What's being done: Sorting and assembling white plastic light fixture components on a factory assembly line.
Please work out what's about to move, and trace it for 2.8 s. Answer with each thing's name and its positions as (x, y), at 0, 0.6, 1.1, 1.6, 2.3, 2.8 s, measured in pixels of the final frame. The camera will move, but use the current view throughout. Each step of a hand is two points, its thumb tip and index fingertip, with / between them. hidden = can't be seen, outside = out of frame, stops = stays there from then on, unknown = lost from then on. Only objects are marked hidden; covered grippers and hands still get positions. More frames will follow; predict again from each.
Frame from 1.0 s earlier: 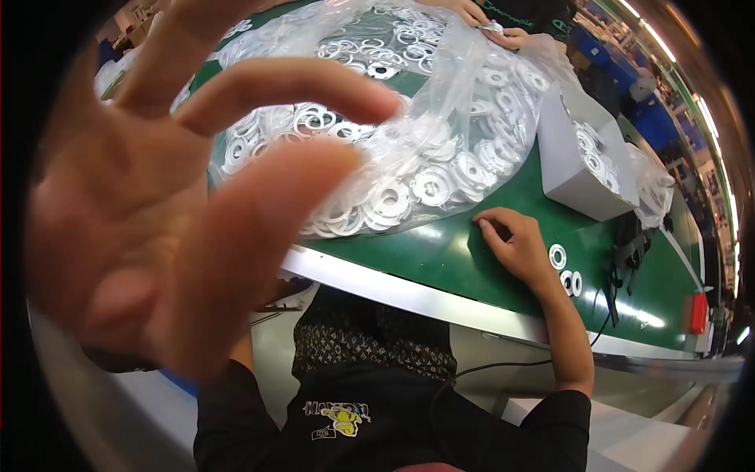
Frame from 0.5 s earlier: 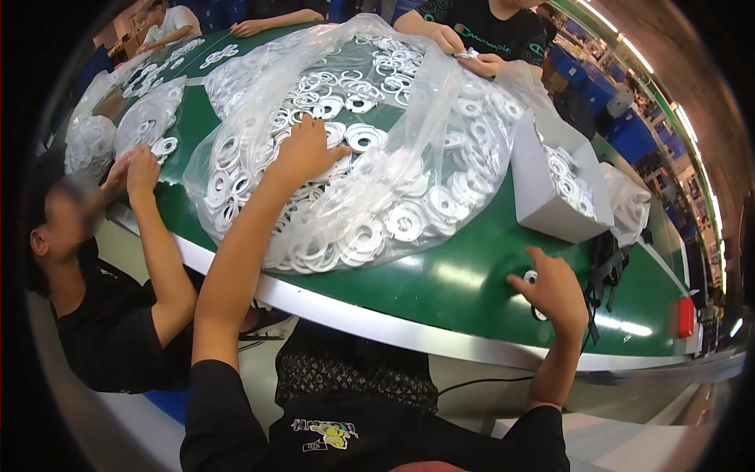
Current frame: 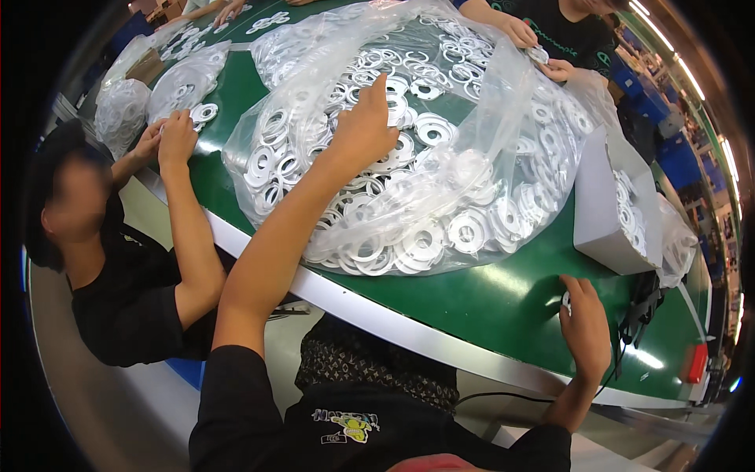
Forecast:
stack of white plastic discs: (394, 112) (490, 184) (495, 293) (499, 302) (499, 291) (502, 299)
small white plastic ring: (567, 302) (546, 280) (533, 262) (486, 293) hidden hidden
left hand: (394, 133)/(382, 82) (514, 190)/(518, 169) (519, 248)/(518, 288) (520, 271)/(524, 284) (525, 270)/(519, 278) (530, 285)/(524, 287)
right hand: (569, 310)/(568, 279) (537, 270)/(535, 251) (555, 277)/(560, 264) (523, 306)/(513, 302) (461, 112)/(455, 99) (469, 70)/(469, 66)

